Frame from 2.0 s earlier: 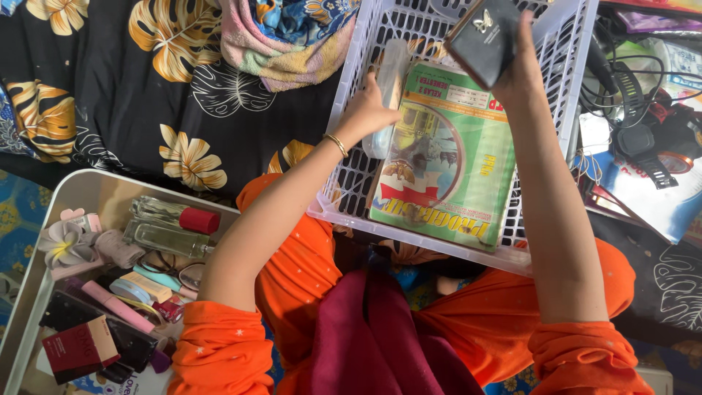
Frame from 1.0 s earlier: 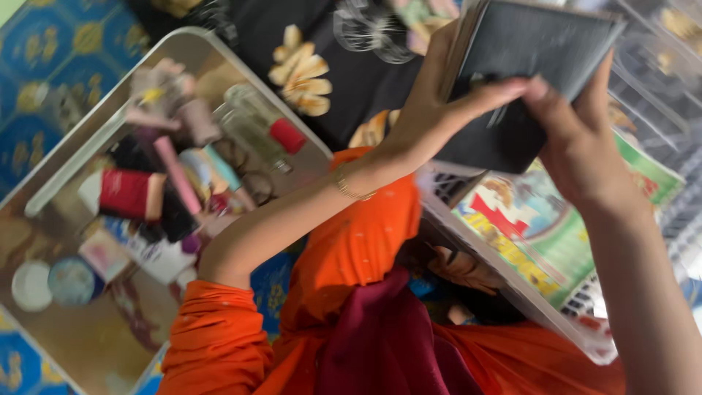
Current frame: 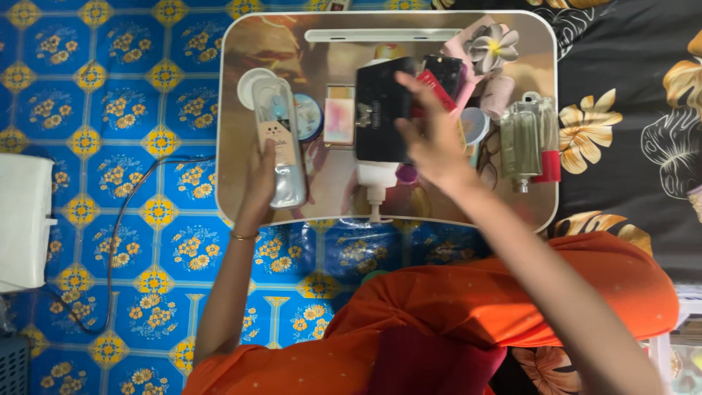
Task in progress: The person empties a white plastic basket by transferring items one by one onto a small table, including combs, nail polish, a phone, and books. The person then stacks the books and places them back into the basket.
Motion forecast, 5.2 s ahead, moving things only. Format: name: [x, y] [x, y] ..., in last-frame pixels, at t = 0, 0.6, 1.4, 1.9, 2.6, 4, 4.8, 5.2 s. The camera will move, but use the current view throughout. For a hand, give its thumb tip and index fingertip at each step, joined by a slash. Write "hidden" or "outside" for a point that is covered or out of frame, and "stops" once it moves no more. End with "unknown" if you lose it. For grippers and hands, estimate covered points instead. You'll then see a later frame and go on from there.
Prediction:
black wallet with butterfly emblem: [385, 110] [344, 107] [516, 185] hidden hidden hidden hidden hidden
clear plastic case with blue contents: [279, 140] [292, 131] [486, 210] hidden hidden hidden hidden hidden
stack of books: outside outside outside outside [700, 378] outside outside outside
left hand: [271, 142]/[273, 136] [307, 143]/[263, 119] outside outside outside outside outside outside
right hand: [399, 126]/[401, 76] [341, 145]/[350, 91] outside outside outside outside outside outside

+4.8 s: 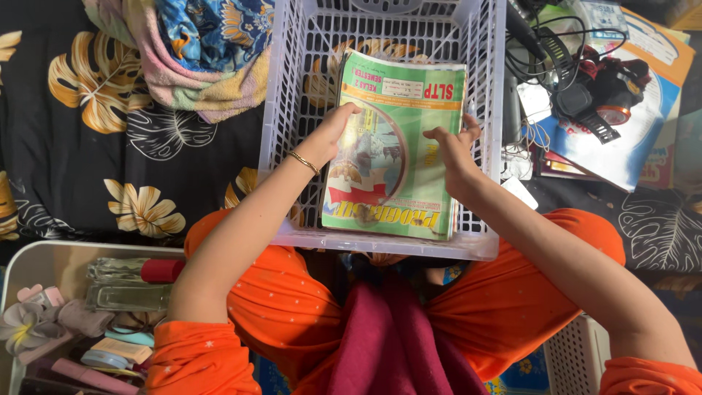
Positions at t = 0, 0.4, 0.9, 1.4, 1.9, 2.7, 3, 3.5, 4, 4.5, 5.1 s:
left hand: [358, 108]/[361, 113] [353, 103]/[364, 107] [353, 99]/[361, 103] [355, 103]/[355, 110] [351, 103]/[332, 111] [353, 101]/[334, 109] [353, 100]/[331, 109] [354, 100]/[329, 109] [353, 98]/[330, 106] [353, 100]/[346, 104] [351, 101]/[350, 106]
right hand: [427, 133]/[468, 115] [420, 141]/[453, 119] [419, 135]/[461, 116] [425, 121]/[461, 109] [427, 120]/[461, 108] [428, 116]/[460, 105] [428, 115]/[459, 97] [428, 114]/[459, 102] [425, 109]/[456, 102] [433, 136]/[426, 111] [426, 102]/[459, 98]

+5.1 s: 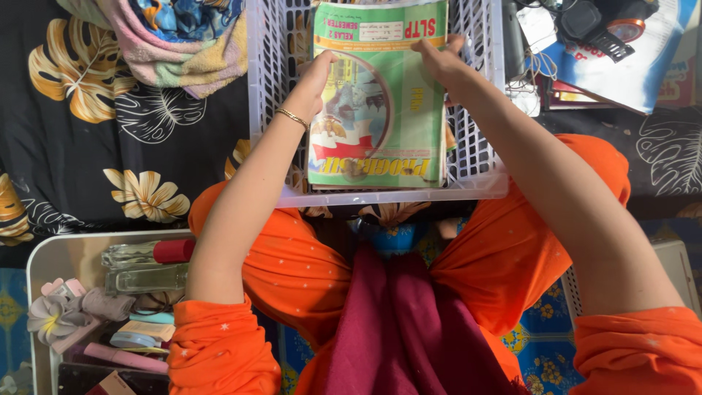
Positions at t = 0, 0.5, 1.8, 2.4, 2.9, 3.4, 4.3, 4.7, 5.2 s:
green SLTP workbook: [378, 93] [376, 92] [361, 43] [363, 38] [380, 38] [383, 56] [390, 57] stops
stack of books: [378, 97] [376, 95] [365, 38] [367, 33] [383, 27] [385, 36] [395, 34] stops
left hand: [336, 56]/[336, 64] [329, 57]/[327, 64] [235, 11]/outside [225, 31]/outside [307, 63]/[306, 4] [333, 71]/[324, 16] [328, 48]/[317, 10] stops
right hand: [415, 46]/[450, 37] [415, 41]/[439, 50] [413, 65]/[422, 26] [433, 45]/[445, 3] [433, 43]/[432, 6] [430, 66]/[428, 33] [434, 65]/[432, 28] stops

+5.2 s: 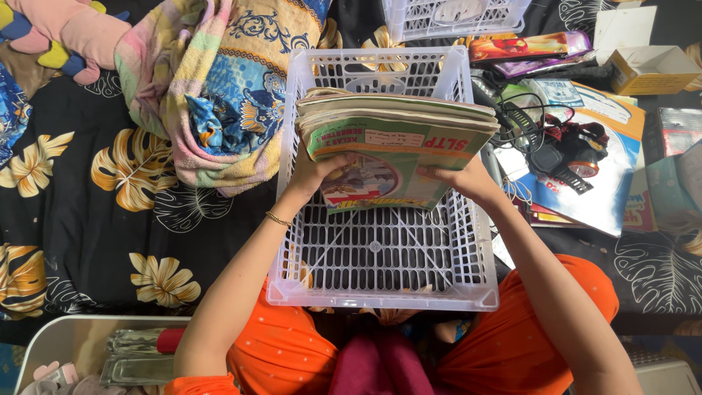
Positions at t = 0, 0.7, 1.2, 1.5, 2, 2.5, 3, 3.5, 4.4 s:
green SLTP workbook: [392, 163] [390, 166] [459, 162] [640, 144] [587, 114] [550, 123] stops
stack of books: [394, 150] [392, 154] [456, 144] [659, 153] [585, 122] [547, 130] stops
white plastic basket: [381, 178] [381, 178] [381, 178] [381, 178] [373, 165] [371, 167] [372, 165] [369, 134] [397, 121]
left hand: [350, 159]/[344, 135] [353, 164]/[347, 139] [329, 123]/[312, 103] [467, 36]/[458, 3] [299, 152]/[275, 108] [286, 171]/[273, 128] [293, 161]/[291, 149] [269, 144]/[262, 126] [272, 162]/[264, 141]
right hand: [423, 175]/[424, 151] [424, 181]/[421, 155] [439, 151]/[453, 106] [645, 83]/[662, 62] [615, 108]/[628, 112] [472, 120]/[501, 80] [450, 127]/[457, 115] [498, 82]/[517, 50] [487, 109]/[502, 91]

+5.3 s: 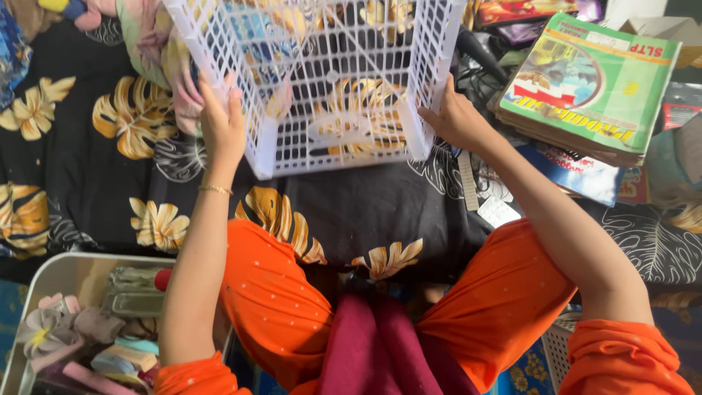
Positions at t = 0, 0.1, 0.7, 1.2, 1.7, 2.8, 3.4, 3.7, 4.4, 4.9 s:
green SLTP workbook: [589, 83] [589, 83] [589, 83] [589, 83] [589, 83] [589, 83] [589, 83] [588, 49] [570, 96] [524, 176]
white plastic basket: [329, 60] [337, 70] [373, 100] [388, 119] [377, 131] [381, 139] [385, 138] [384, 138] [386, 136] [387, 128]
left hand: [236, 92]/[203, 66] [234, 101]/[209, 76] [277, 138]/[276, 107] [296, 140]/[283, 118] [288, 132]/[281, 100] [295, 151]/[293, 118] [300, 146]/[297, 118] [299, 141]/[291, 114] [305, 102]/[310, 82] [405, 178]/[438, 148]
right hand: [420, 113]/[446, 71] [429, 109]/[447, 74] [469, 143]/[489, 148] [475, 140]/[491, 109] [469, 156]/[490, 123] [465, 161]/[489, 132] [529, 116]/[552, 74] [535, 114]/[533, 93] [679, 100]/[694, 86] [609, 105]/[611, 79]

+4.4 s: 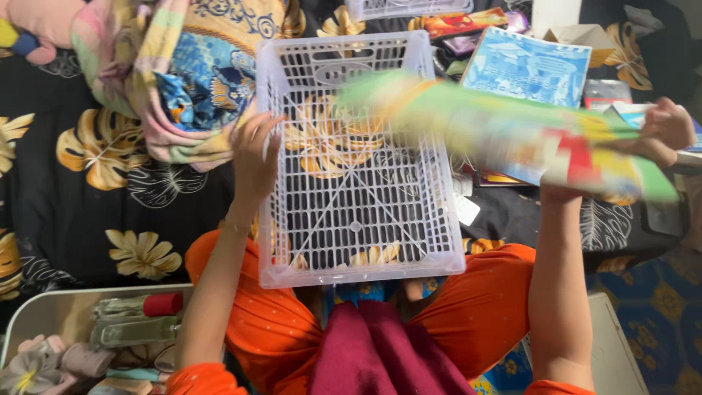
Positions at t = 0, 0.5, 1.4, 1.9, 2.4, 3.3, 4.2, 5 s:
green SLTP workbook: [510, 134] [488, 204] [364, 136] [366, 167] [371, 143] stops
left hand: [275, 137]/[278, 117] [379, 204]/[405, 171] [311, 138]/[301, 113] [309, 138]/[289, 105] [316, 162]/[302, 131] [314, 158]/[300, 134] stops
right hand: [595, 120]/[605, 109] [543, 127]/[542, 104] [408, 124]/[421, 88] [320, 206]/[321, 172] [320, 174]/[322, 144] [395, 162]/[389, 136] [357, 119]/[375, 89] [506, 132]/[500, 117]

